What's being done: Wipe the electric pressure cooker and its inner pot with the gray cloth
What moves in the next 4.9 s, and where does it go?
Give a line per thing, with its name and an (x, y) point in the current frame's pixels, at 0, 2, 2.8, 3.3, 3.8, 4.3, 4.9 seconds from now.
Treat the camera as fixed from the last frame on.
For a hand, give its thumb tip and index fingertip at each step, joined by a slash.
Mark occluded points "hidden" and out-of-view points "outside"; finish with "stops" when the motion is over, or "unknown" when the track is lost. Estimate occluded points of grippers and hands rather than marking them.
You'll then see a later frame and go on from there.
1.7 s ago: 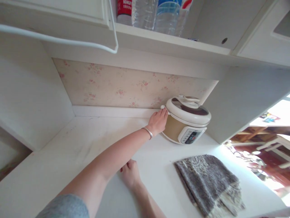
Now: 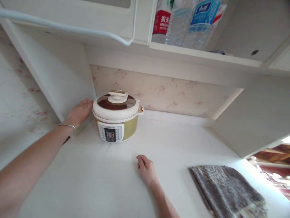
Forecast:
gray patterned cloth: (227, 191) hidden (85, 175) (81, 172) stops

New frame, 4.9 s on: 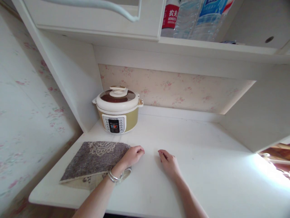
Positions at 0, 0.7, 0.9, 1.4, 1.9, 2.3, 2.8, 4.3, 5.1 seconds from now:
gold and white pressure cooker body: (118, 117) (118, 117) (118, 117) (118, 116) (126, 117) (149, 122) (167, 120) stops
white and brown cooker lid: (117, 99) (117, 99) (117, 99) (118, 99) (126, 100) (151, 106) (168, 109) (215, 103) (211, 131)
left hand: (143, 152)/(145, 154) (141, 150)/(143, 153) (139, 150)/(143, 151) (138, 147)/(142, 149) (135, 144)/(137, 144) (135, 139)/(135, 138) (137, 140)/(138, 141) (141, 143)/(141, 143) (161, 152)/(156, 140)
right hand: (160, 152)/(157, 153) (158, 145)/(155, 147) (151, 131)/(150, 132) (140, 98)/(138, 101) (149, 103)/(147, 104) (172, 105)/(170, 107) (191, 100)/(190, 102) (224, 91)/(220, 95) (210, 135)/(208, 132)

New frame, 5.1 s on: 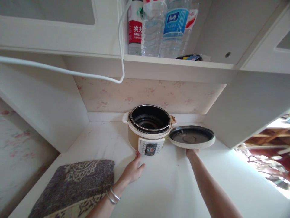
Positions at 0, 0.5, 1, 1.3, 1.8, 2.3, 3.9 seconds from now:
gold inner pot with black lining: (150, 120) (150, 120) (150, 120) (150, 120) (151, 117) (145, 98) (100, 133)
left hand: (145, 165)/(141, 151) (147, 159)/(142, 147) (135, 122)/(136, 124) (135, 113)/(132, 115) (136, 114)/(133, 116) (123, 90)/(118, 95) unknown
right hand: (193, 139)/(191, 135) (187, 146)/(189, 142) (193, 156)/(193, 159) (186, 156)/(188, 163) (166, 116)/(171, 119) (167, 88)/(166, 92) (117, 148)/(119, 146)

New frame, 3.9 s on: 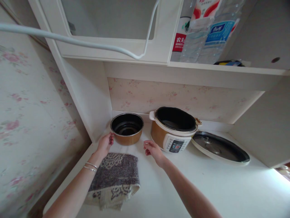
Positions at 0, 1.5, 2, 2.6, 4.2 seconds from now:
gold inner pot with black lining: (127, 128) (127, 128) (127, 128) (127, 128) (132, 151)
gray patterned cloth: (114, 177) (114, 177) (114, 177) (132, 178) (178, 178)
right hand: (144, 145)/(144, 143) (159, 173)/(157, 173) (150, 170)/(150, 171) (164, 164)/(160, 164) (175, 167)/(174, 159)

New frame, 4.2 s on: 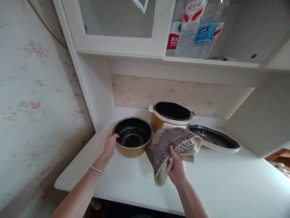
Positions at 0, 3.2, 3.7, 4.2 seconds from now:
gold inner pot with black lining: (132, 136) (139, 145) stops
gray patterned cloth: (171, 151) (144, 131) (141, 133) (137, 136)
left hand: (119, 136)/(120, 130) (124, 131)/(128, 129) (123, 131)/(127, 130) (123, 132)/(125, 128)
right hand: (170, 146)/(170, 142) (130, 132)/(131, 131) unknown

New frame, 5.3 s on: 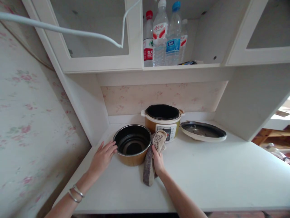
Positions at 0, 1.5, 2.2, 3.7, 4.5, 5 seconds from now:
gold inner pot with black lining: (132, 144) (133, 140) (132, 140) (133, 140) (132, 136) (132, 136)
gray patterned cloth: (153, 156) (151, 160) (151, 160) (151, 160) (150, 160) (129, 171)
left hand: (117, 151)/(119, 148) (123, 147)/(124, 147) (120, 148)/(123, 146) (129, 154)/(131, 149) (119, 147)/(122, 141) (123, 146)/(124, 145)
right hand: (154, 146)/(152, 143) (149, 151)/(148, 146) (148, 151)/(148, 146) (149, 151)/(148, 147) (148, 151)/(147, 148) (129, 164)/(124, 161)

